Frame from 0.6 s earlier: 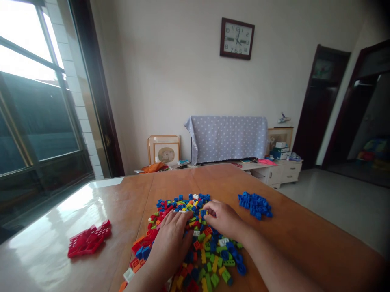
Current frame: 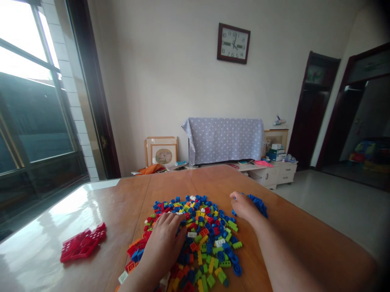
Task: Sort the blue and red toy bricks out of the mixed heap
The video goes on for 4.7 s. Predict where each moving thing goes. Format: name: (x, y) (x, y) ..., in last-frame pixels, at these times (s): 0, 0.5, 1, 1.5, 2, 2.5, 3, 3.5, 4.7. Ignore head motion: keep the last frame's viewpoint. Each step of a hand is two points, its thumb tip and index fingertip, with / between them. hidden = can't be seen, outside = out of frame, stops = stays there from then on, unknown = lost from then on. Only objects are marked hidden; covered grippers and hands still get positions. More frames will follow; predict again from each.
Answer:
small blue toy brick: hidden hidden hidden hidden hidden (146, 213) (97, 229) (92, 233) (88, 239)
left hand: (185, 227)/(188, 219) (184, 227)/(187, 219) (178, 224)/(181, 218) (173, 224)/(178, 219) (178, 228)/(182, 221) (155, 213)/(150, 211) (102, 219)/(108, 219) (105, 217)/(111, 216) (175, 242)/(179, 231)
right hand: (234, 202)/(229, 198) (234, 200)/(230, 198) (228, 207)/(224, 200) (227, 205)/(224, 198) (213, 209)/(209, 205) (209, 211)/(205, 209) (208, 212)/(205, 210) (208, 212)/(206, 209) (206, 212)/(203, 212)

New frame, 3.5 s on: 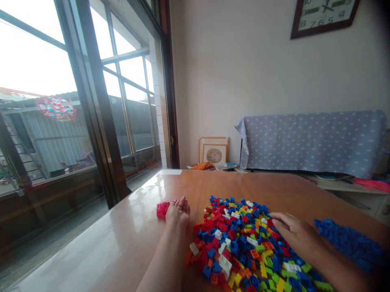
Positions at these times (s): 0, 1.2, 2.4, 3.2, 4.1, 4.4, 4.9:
small blue toy brick: hidden hidden (188, 198) (253, 228) (269, 215) (287, 214) (316, 212)
left hand: (180, 194)/(183, 194) (236, 236)/(239, 227) (189, 195)/(192, 196) (254, 229)/(247, 220) (188, 209)/(184, 208) (189, 201)/(187, 197) (226, 204)/(223, 197)
right hand: (274, 221)/(269, 218) (272, 221)/(266, 219) (270, 223)/(266, 221) (254, 235)/(244, 223) (270, 222)/(266, 218) (274, 217)/(269, 214) (317, 211)/(313, 213)

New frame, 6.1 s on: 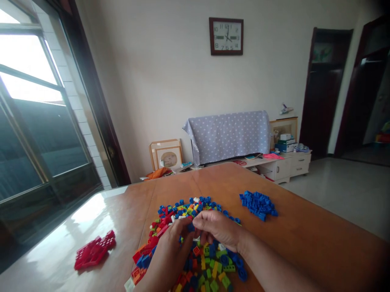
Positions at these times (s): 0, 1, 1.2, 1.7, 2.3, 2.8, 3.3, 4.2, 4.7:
small blue toy brick: (191, 227) (239, 193) (242, 193) hidden hidden hidden hidden hidden hidden
left hand: (192, 233)/(194, 224) (193, 234)/(195, 231) (193, 233)/(195, 230) (190, 230)/(191, 228) (183, 227)/(185, 228) (176, 228)/(178, 228) (177, 234)/(181, 228) (187, 248)/(193, 229) (181, 242)/(187, 219)
right hand: (195, 221)/(194, 228) (239, 193)/(238, 193) (242, 193)/(240, 193) (228, 196)/(230, 195) (230, 195)/(230, 195) (209, 217)/(205, 209) (209, 211)/(203, 206) (199, 232)/(190, 223) (196, 235)/(189, 225)

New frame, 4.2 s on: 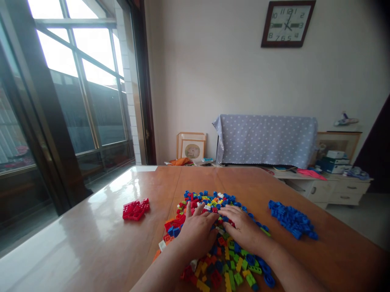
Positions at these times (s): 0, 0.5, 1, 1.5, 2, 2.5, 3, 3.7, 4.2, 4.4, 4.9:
small blue toy brick: hidden hidden (221, 219) (240, 207) hidden hidden hidden hidden hidden hidden hidden
left hand: (216, 232)/(223, 218) (211, 226)/(218, 207) (213, 232)/(223, 210) (217, 223)/(222, 210) (217, 221)/(220, 212) (214, 219)/(217, 210) (212, 217)/(214, 210) (217, 228)/(216, 215) (215, 225)/(217, 217) (213, 217)/(215, 214) (208, 224)/(213, 223)
right hand: (226, 223)/(217, 212) (223, 224)/(216, 213) (223, 224)/(218, 216) (243, 210)/(240, 206) unknown

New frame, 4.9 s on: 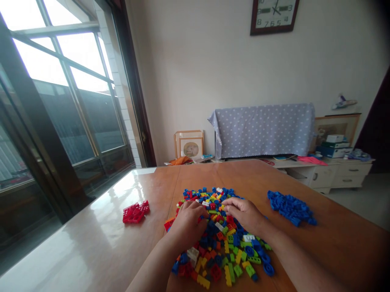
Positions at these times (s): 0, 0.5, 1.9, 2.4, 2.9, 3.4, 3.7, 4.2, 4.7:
small blue toy brick: hidden hidden (260, 198) (272, 193) hidden hidden hidden hidden hidden
left hand: (205, 221)/(210, 219) (211, 230)/(214, 225) (213, 208)/(212, 210) (210, 209)/(211, 212) (204, 205)/(206, 209) (207, 218)/(209, 211) (209, 222)/(212, 216) (208, 219)/(215, 220) (214, 215)/(214, 216)
right hand: (227, 207)/(221, 203) (226, 208)/(221, 205) (261, 199)/(254, 194) (277, 196)/(272, 191) unknown

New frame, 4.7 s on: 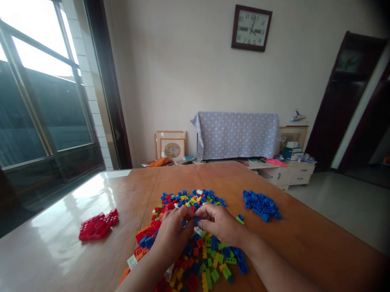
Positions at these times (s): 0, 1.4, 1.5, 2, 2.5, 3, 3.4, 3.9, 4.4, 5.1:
left hand: (193, 221)/(193, 221) (190, 218)/(190, 219) (195, 226)/(193, 220) (197, 237)/(195, 229) (185, 218)/(185, 222) (178, 208)/(182, 208) (164, 200)/(168, 201) (156, 198)/(159, 203) (159, 199)/(160, 205) (160, 201)/(163, 207)
right hand: (200, 225)/(196, 219) (239, 196)/(235, 192) (231, 200)/(228, 197) (208, 214)/(206, 208) (194, 239)/(192, 215) (202, 222)/(196, 215) (206, 215)/(199, 208) (208, 209)/(203, 208) (207, 210)/(202, 210) (206, 211)/(201, 211)

